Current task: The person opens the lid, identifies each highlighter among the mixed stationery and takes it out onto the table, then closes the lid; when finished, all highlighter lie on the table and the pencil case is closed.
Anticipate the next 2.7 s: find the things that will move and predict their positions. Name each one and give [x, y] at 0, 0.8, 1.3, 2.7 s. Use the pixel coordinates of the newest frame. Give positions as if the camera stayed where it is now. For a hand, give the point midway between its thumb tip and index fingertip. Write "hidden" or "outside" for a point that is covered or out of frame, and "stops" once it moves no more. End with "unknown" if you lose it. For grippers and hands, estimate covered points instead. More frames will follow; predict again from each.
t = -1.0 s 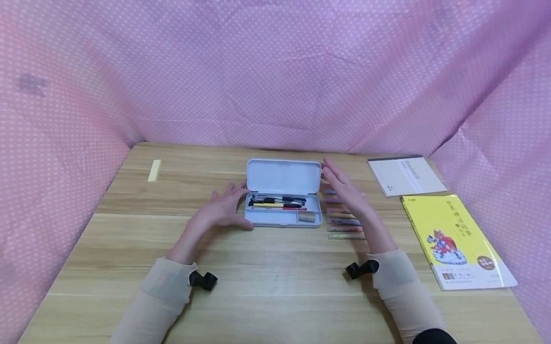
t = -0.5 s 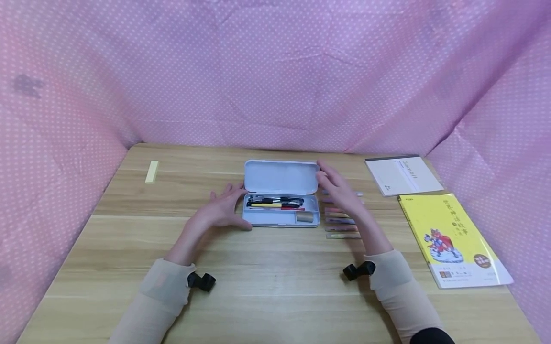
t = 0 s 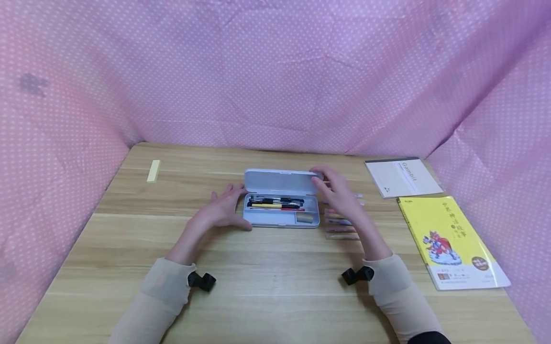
left hand: [247, 208] [264, 198] [269, 211] [268, 214]
right hand: [310, 176] [283, 205] [280, 216] [285, 213]

